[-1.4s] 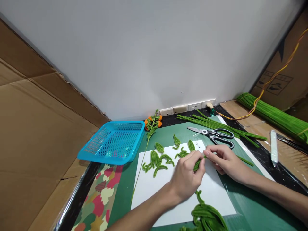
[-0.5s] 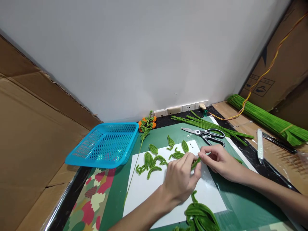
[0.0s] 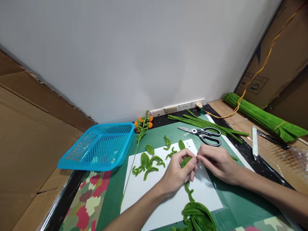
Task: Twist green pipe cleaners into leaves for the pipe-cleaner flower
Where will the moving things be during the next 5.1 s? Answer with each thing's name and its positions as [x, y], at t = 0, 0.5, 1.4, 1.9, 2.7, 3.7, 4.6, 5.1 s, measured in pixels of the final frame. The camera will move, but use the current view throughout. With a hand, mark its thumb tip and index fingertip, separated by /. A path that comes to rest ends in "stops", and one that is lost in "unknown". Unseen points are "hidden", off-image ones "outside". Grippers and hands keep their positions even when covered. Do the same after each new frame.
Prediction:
green pipe-cleaner leaf: [186, 161] [190, 157] hidden hidden [184, 163] [196, 153] [198, 154] [200, 157]
left hand: [198, 159]/[197, 164] [192, 157]/[193, 162] [186, 161]/[192, 167] [197, 155]/[194, 163] [193, 157]/[193, 164] [198, 157]/[193, 167] [199, 157]/[197, 168] [201, 162]/[192, 174]
right hand: [198, 157]/[201, 166] [191, 151]/[198, 160] [190, 154]/[196, 162] [200, 158]/[198, 163] [194, 154]/[197, 162] [199, 144]/[204, 152] [198, 148]/[211, 159] [194, 155]/[210, 165]

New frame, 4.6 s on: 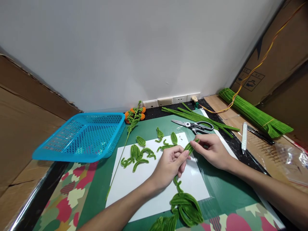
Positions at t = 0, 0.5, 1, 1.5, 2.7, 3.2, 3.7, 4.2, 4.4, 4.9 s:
left hand: [191, 150]/[187, 161] [192, 156]/[182, 167] [190, 153]/[181, 166] [184, 147]/[183, 160] [191, 157]/[191, 163] [191, 157]/[191, 147] [190, 156]/[189, 148] [185, 147]/[185, 156] [187, 150]/[185, 161] [186, 149]/[185, 162]
right hand: [190, 141]/[202, 152] [186, 148]/[200, 158] [185, 151]/[201, 161] [189, 144]/[202, 157] [188, 146]/[200, 163] [189, 147]/[201, 163] [188, 146]/[198, 163] [188, 148]/[197, 158] [189, 146]/[197, 156] [187, 147]/[194, 159]

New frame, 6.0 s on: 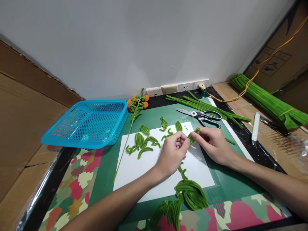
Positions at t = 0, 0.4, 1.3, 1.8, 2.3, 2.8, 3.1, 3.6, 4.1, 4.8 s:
left hand: [192, 138]/[188, 146] [192, 141]/[186, 148] [193, 139]/[189, 142] [193, 139]/[188, 141] [192, 144]/[187, 144] [197, 144]/[189, 134] [191, 137]/[191, 136] [195, 142]/[193, 143] [192, 140]/[188, 135] [190, 137]/[188, 147]
right hand: [192, 133]/[204, 144] [193, 134]/[200, 142] [191, 138]/[188, 135] [192, 138]/[188, 132] [193, 139]/[189, 135] [195, 132]/[193, 137] [195, 131]/[194, 137] [194, 133]/[201, 145] [198, 124]/[204, 138] [193, 143]/[198, 144]

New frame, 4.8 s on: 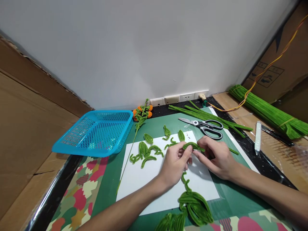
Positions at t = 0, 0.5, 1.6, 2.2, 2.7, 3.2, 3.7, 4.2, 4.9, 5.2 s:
green pipe-cleaner leaf: [193, 146] [194, 149] [206, 150] [202, 151] [202, 154] [195, 145] [198, 143] [198, 147] stops
left hand: [193, 146]/[192, 156] [196, 152]/[195, 168] [197, 150]/[196, 156] [195, 150]/[192, 157] [194, 152]/[191, 158] [192, 147]/[189, 154] [196, 149]/[191, 152] [196, 152]/[193, 155] [197, 151]/[191, 160] [196, 153]/[189, 161]
right hand: [196, 152]/[201, 153] [196, 145]/[202, 154] [198, 149]/[208, 159] [196, 149]/[205, 160] [196, 151]/[206, 162] [197, 145]/[198, 151] [196, 144]/[195, 145] [198, 144]/[198, 150] [199, 144]/[197, 145] [197, 144]/[199, 149]

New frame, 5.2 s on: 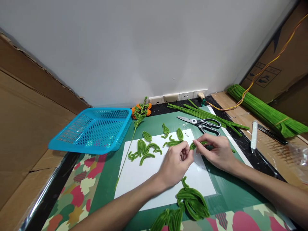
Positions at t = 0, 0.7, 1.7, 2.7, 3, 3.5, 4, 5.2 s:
green pipe-cleaner leaf: [195, 145] [192, 139] [199, 146] [201, 144] [201, 148] [202, 149] [200, 148] [184, 138]
left hand: [194, 151]/[187, 159] [192, 146]/[185, 153] [194, 149]/[195, 153] [194, 146]/[191, 146] [192, 145]/[191, 147] [191, 145]/[191, 150] [191, 147]/[189, 155] [184, 140]/[183, 140]
right hand: [195, 142]/[197, 147] [195, 140]/[194, 138] [193, 141]/[206, 153] [195, 141]/[200, 151] [195, 143]/[205, 155] [195, 144]/[206, 157] [193, 146]/[200, 154] [197, 138]/[192, 135]

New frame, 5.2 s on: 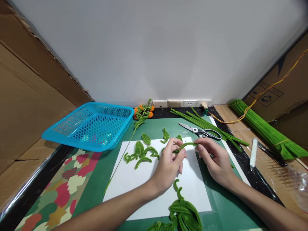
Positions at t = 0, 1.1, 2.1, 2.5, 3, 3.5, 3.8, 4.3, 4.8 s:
green pipe-cleaner leaf: [185, 146] [183, 154] [182, 153] [182, 153] [181, 154] [184, 153] [185, 152] [184, 155] [183, 153]
left hand: [186, 148]/[184, 148] [192, 153]/[191, 155] [190, 151]/[190, 153] [191, 152]/[191, 153] [191, 152]/[191, 154] [193, 154]/[191, 151] [190, 150]/[190, 150] [194, 155]/[189, 150] [193, 154]/[189, 150]
right hand: [199, 147]/[193, 144] [196, 155]/[193, 156] [196, 155]/[193, 153] [196, 154]/[193, 155] [196, 154]/[193, 154] [197, 153]/[194, 152] [197, 154]/[194, 153] [192, 153]/[188, 150] [194, 153]/[191, 153]

